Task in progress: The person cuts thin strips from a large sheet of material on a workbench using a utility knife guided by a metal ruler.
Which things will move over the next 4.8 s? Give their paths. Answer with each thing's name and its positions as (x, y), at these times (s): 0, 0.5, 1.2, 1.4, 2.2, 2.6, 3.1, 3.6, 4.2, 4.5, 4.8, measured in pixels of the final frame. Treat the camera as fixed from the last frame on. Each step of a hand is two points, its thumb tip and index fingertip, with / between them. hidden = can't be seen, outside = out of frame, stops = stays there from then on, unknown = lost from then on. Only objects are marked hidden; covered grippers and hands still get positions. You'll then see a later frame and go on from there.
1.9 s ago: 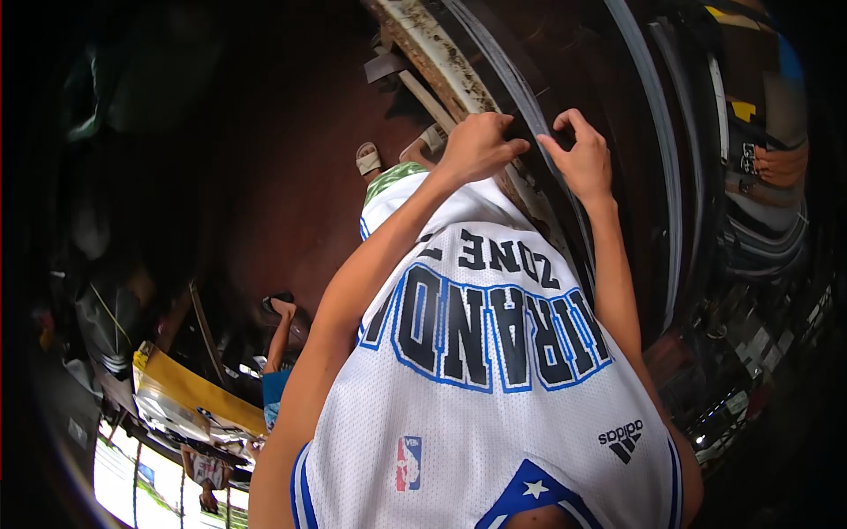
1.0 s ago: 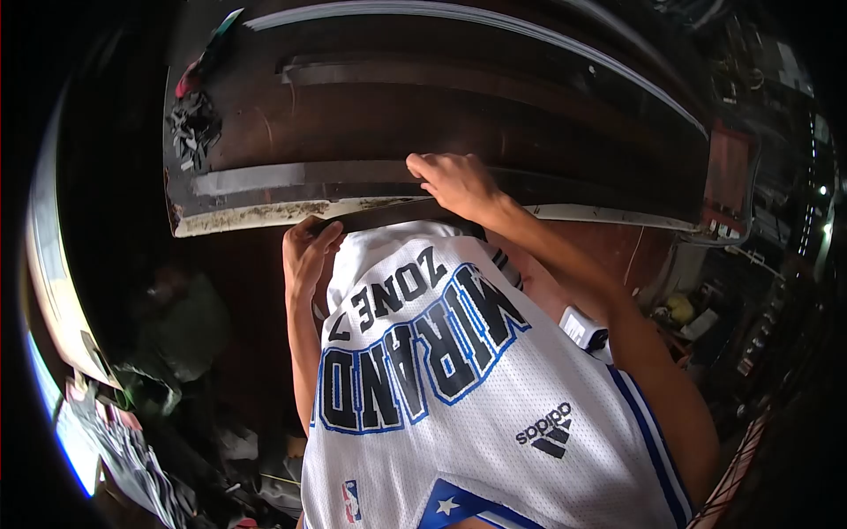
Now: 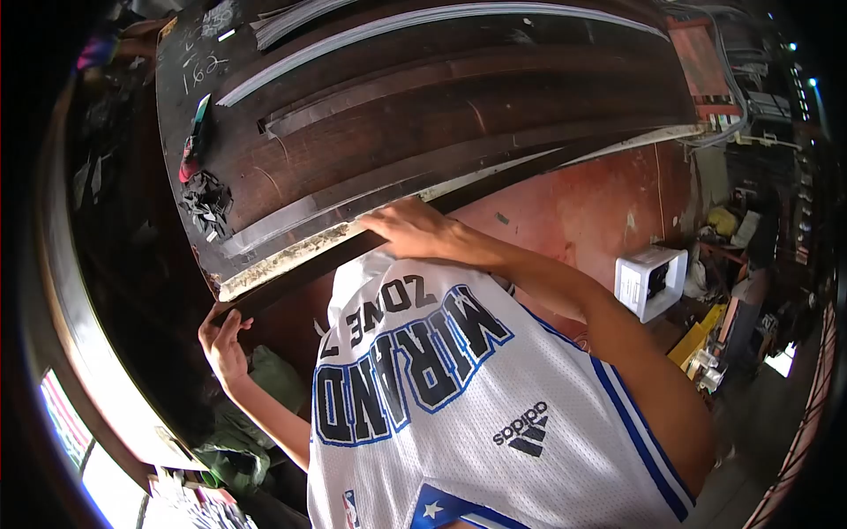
long dark brown leather strip: (377, 238) (358, 224) (403, 115) (382, 127) (263, 155) hidden hidden hidden hidden hidden hidden
left hand: (233, 313)/(236, 312) (139, 349)/(140, 347) (182, 177)/(183, 177) (197, 182)/(198, 189) (311, 319)/(312, 315) (375, 357)/(377, 355) (388, 318)/(390, 315) (394, 316)/(398, 313) (371, 307)/(375, 304) (329, 291)/(334, 287) (295, 269)/(297, 263)
right hand: (380, 247)/(369, 224) (569, 159)/(559, 140) (675, 138)/(669, 120) (665, 141)/(660, 123) (233, 230)/(223, 213) (247, 178)/(242, 159) (240, 169)/(231, 153) (235, 161)/(228, 152) (235, 163)/(230, 153) (239, 165)/(232, 153) (237, 173)/(228, 158)

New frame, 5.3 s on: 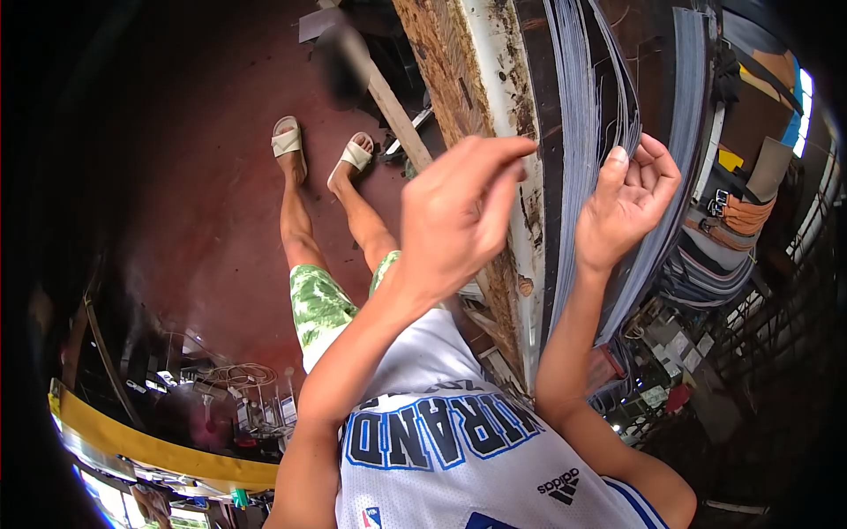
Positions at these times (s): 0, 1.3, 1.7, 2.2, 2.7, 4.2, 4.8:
long dark brown leather strip: hidden hidden hidden (580, 133) (531, 153) (493, 260) (572, 260)
left hand: (507, 164)/(526, 146) (587, 125)/(573, 118) (582, 130)/(568, 120) (559, 136)/(543, 131) (499, 168)/(490, 136) unknown
right hand: (613, 151)/(645, 137) (595, 143)/(617, 123) (592, 142)/(616, 124) (582, 138)/(608, 119) (578, 137)/(625, 105) (530, 395)/(544, 378) (577, 391)/(586, 383)

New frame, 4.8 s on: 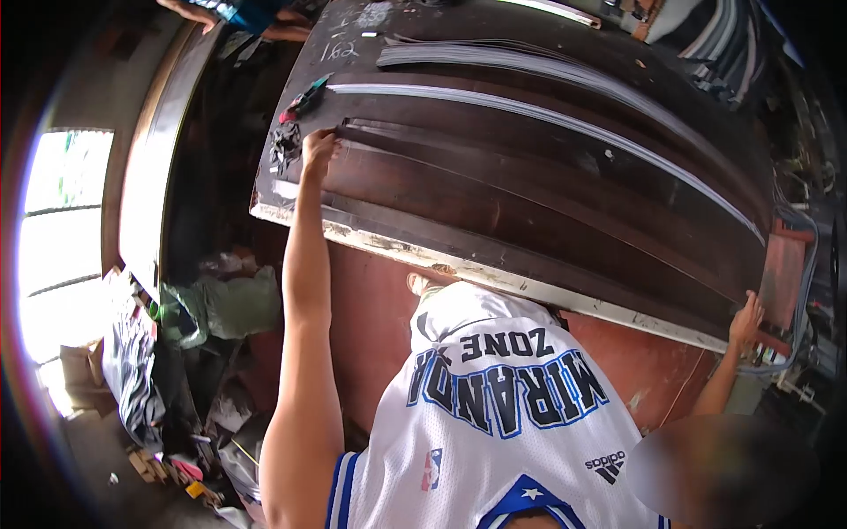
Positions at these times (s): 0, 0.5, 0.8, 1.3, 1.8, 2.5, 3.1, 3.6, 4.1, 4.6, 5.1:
utility knife with red and teal handle: (304, 99) (304, 99) (304, 99) (304, 99) (304, 99) (304, 99) (305, 97) (271, 149) (299, 240) (326, 228) (337, 221)
long dark brown leather strip: (543, 208) (531, 181) hidden hidden hidden hidden hidden hidden hidden hidden hidden
left hand: (335, 133)/(338, 130) (289, 194)/(299, 169) (301, 210)/(305, 178) (297, 207)/(303, 189) (330, 208)/(333, 197) (333, 204)/(341, 195) (302, 118)/(299, 101) (260, 166)/(266, 159) (297, 259)/(294, 242) (322, 255)/(322, 228) (331, 251)/(333, 224)
right hand: (747, 309)/(750, 291) (675, 250)/(680, 237) (406, 224)/(405, 209) (349, 220)/(346, 208) (357, 220)/(350, 204) (370, 222)/(364, 203) (371, 225)/(362, 201) (340, 223)/(337, 206) (339, 223)/(338, 214) (355, 221)/(355, 215) (363, 223)/(365, 218)

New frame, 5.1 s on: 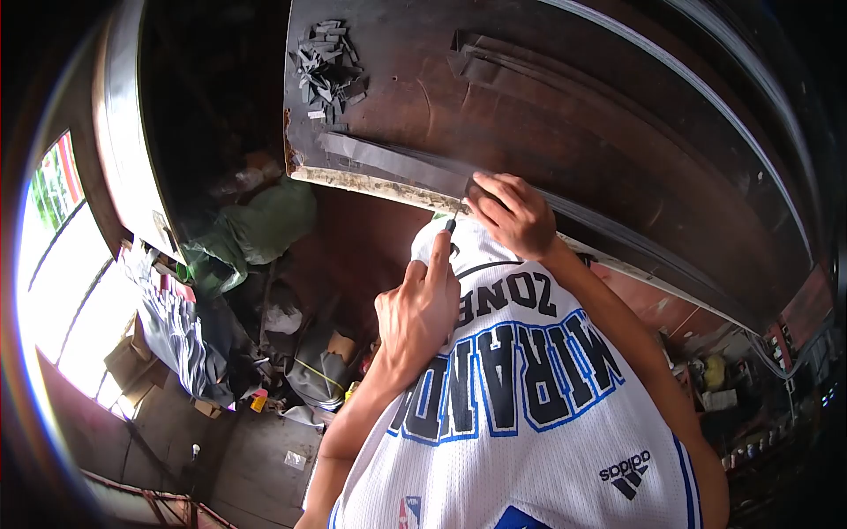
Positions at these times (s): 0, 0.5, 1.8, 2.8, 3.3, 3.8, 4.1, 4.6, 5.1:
utility knife with red and teal handle: (450, 227) (456, 226) (445, 213) (435, 244) (433, 249) (434, 236) (434, 241) (424, 268) (426, 262)
left hand: (444, 271)/(443, 232) (447, 274)/(446, 231) (450, 269)/(442, 221) (434, 279)/(434, 245) (432, 278)/(433, 246) (437, 287)/(435, 239) (441, 293)/(436, 247) (431, 283)/(427, 256) (429, 288)/(428, 256)
right hand: (474, 203)/(478, 198) (476, 213)/(479, 205) (467, 215)/(460, 200) (460, 220)/(462, 216) (458, 221)/(464, 218) (458, 225)/(457, 216) stops

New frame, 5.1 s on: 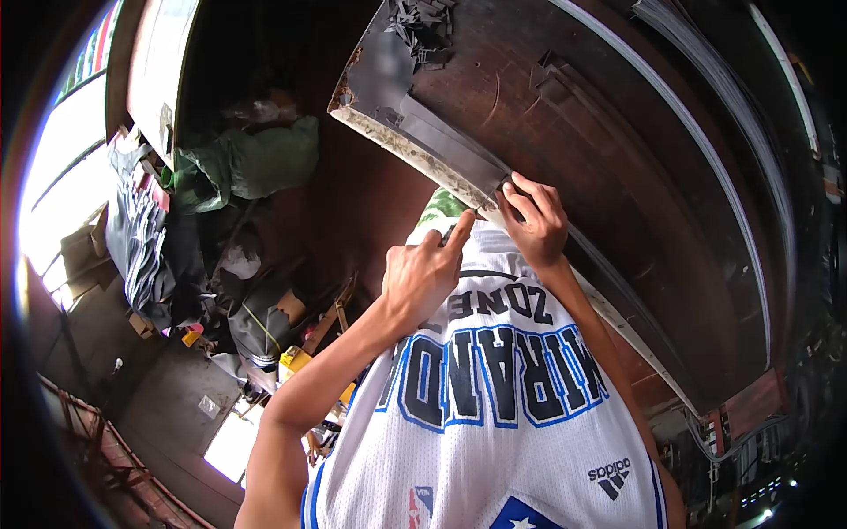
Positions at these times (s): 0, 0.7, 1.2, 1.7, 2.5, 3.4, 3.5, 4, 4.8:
utility knife with red and teal handle: (472, 213) (453, 208) (474, 208) (484, 199) (493, 187) (481, 202) stops
left hand: (455, 250)/(470, 211) (449, 231)/(461, 200) (462, 232)/(475, 202) (466, 238)/(483, 196) (478, 246)/(488, 186) (463, 239)/(479, 200) (460, 238)/(477, 202) (466, 241)/(480, 203) (458, 246)/(479, 204)

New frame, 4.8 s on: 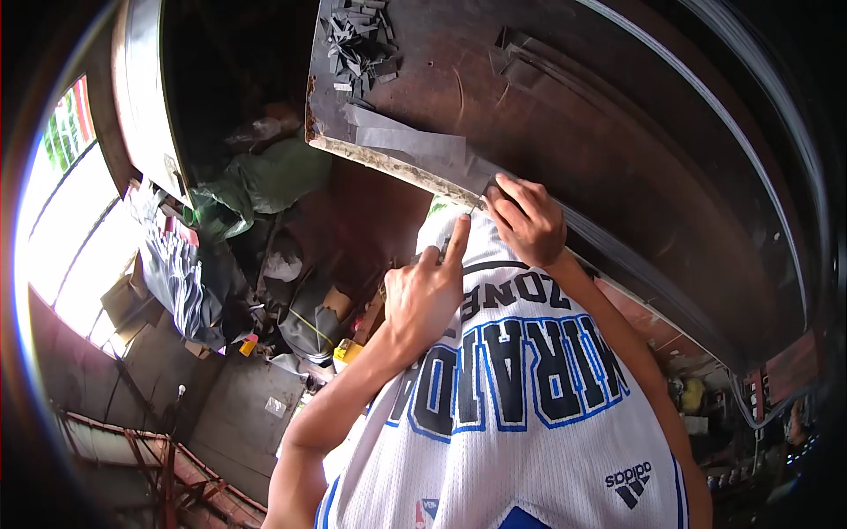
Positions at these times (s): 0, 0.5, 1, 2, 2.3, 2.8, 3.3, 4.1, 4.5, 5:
utility knife with red and teal handle: (466, 217) (464, 215) (461, 217) (467, 217) (460, 223) (458, 226) (466, 220) (461, 218) (464, 210) (480, 196)
left hand: (450, 262)/(462, 219) (452, 263)/(457, 215) (456, 252)/(462, 213) (459, 264)/(464, 214) (457, 255)/(462, 213) (452, 262)/(460, 217) (456, 267)/(460, 217) (455, 250)/(462, 212) (450, 250)/(462, 205) (466, 258)/(467, 198)

